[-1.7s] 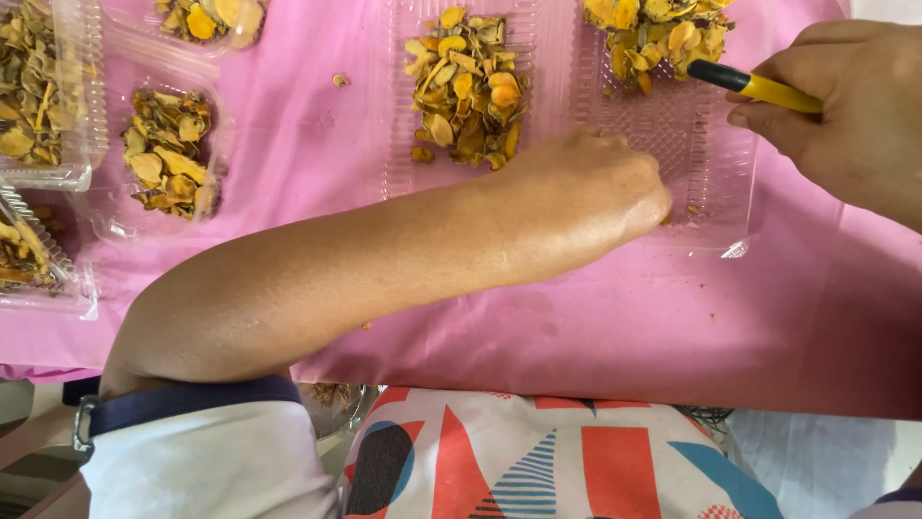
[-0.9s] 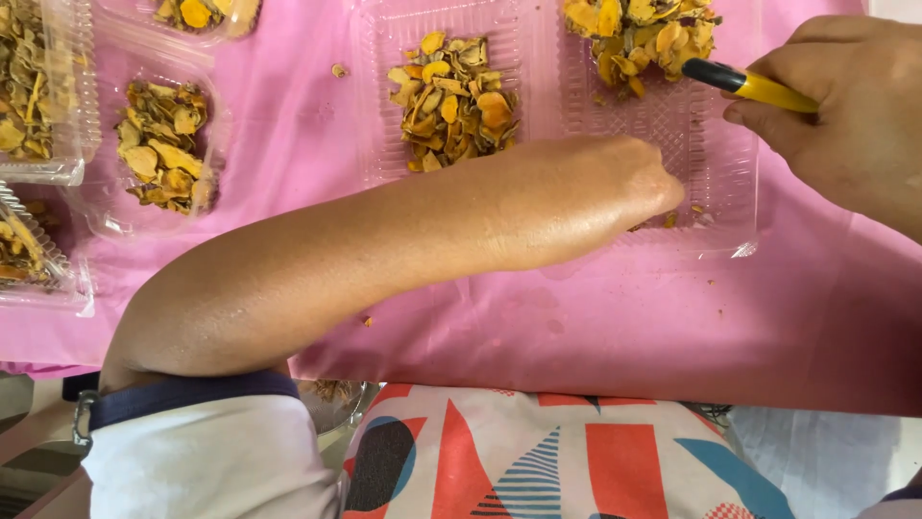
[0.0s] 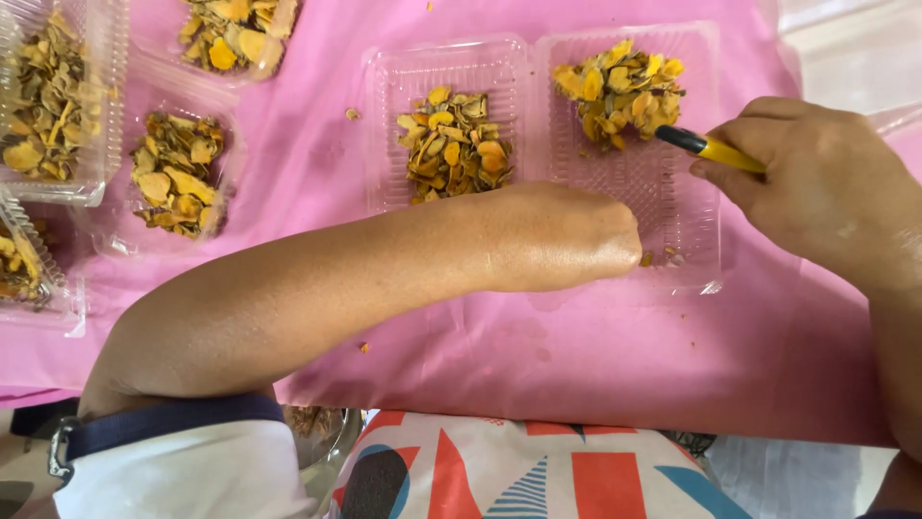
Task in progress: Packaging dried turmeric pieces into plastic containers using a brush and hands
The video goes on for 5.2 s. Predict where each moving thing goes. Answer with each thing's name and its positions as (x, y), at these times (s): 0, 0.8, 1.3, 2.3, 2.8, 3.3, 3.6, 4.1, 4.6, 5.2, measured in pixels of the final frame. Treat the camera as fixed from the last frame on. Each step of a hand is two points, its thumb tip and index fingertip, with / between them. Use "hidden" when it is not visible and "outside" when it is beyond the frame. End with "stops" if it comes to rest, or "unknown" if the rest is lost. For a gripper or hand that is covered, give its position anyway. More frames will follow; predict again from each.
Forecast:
yellow-handled paintbrush: (746, 161) (906, 163) (824, 175) (808, 179) (783, 182) (802, 174) (846, 141) (872, 130) (848, 81) (827, 152)
left hand: (572, 265)/(567, 264) (596, 220)/(608, 235) (580, 218)/(587, 225) (566, 134)/(573, 145) (603, 264)/(579, 274) (558, 245)/(555, 257) (619, 153)/(663, 153) (608, 84)/(649, 97) (570, 153)/(584, 150) (571, 314)/(606, 289)
right hand: (696, 167)/(723, 162) outside/(891, 113) (867, 170)/(807, 154) (809, 151)/(797, 176) (764, 159)/(770, 187) (798, 165)/(806, 186) (914, 136)/(873, 100) (917, 121)/(890, 97) (847, 77)/(821, 77) (755, 134)/(753, 136)

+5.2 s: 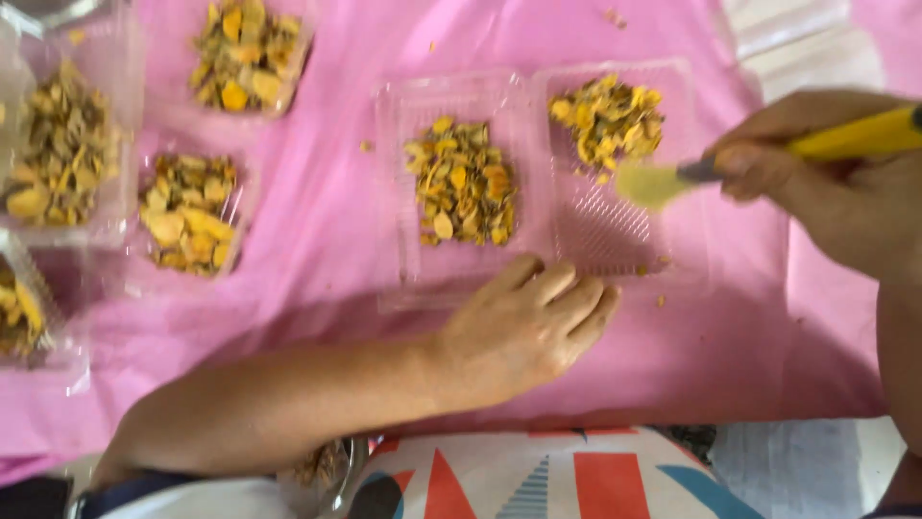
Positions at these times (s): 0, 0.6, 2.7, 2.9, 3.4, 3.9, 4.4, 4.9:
yellow-handled paintbrush: (785, 154) (702, 25) hidden (698, 212) (593, 43) (493, 77) (503, 51) (486, 27)
clear clamshell container with turmeric: (539, 187) (539, 190) (599, 250) (608, 237) (611, 180) (643, 172) (635, 158) (639, 147)
left hand: (582, 316)/(611, 290) (563, 303)/(594, 280) (487, 231)/(486, 237) (465, 174)/(465, 151) (465, 199)/(454, 213) (501, 198)/(490, 211) stops
right hand: (724, 143)/(722, 145) (656, 106)/(651, 76) unknown

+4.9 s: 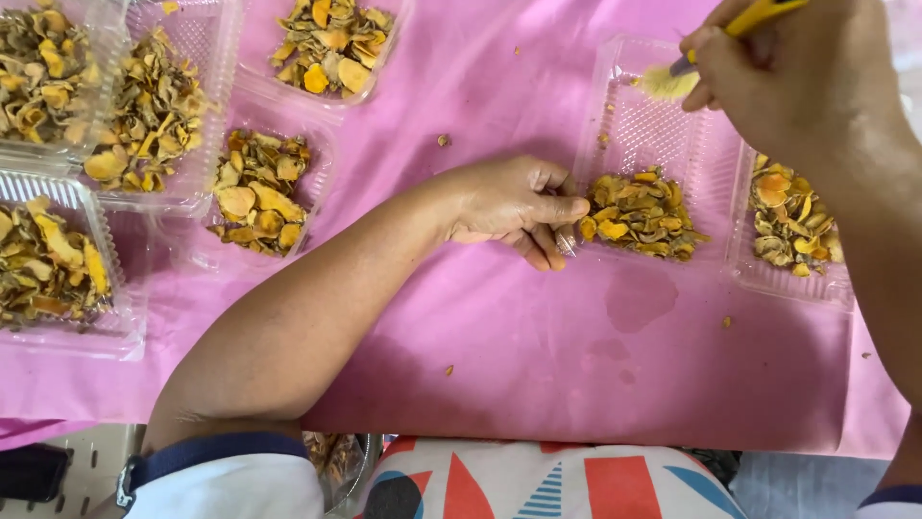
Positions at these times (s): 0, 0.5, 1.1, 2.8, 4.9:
yellow-handled paintbrush: (735, 29) (880, 112) (832, 140) (832, 140) hidden
clear clamshell container with turmeric: (735, 170) (745, 168) (750, 154) (747, 170) (723, 207)
left hand: (585, 210)/(575, 222) (589, 212)/(577, 226) (587, 212)/(573, 227) (583, 210)/(569, 227) (561, 233)/(535, 252)
right hand: (705, 46)/(688, 56) (851, 117)/(854, 47) (609, 133)/(596, 112) (786, 184)/(794, 123) unknown

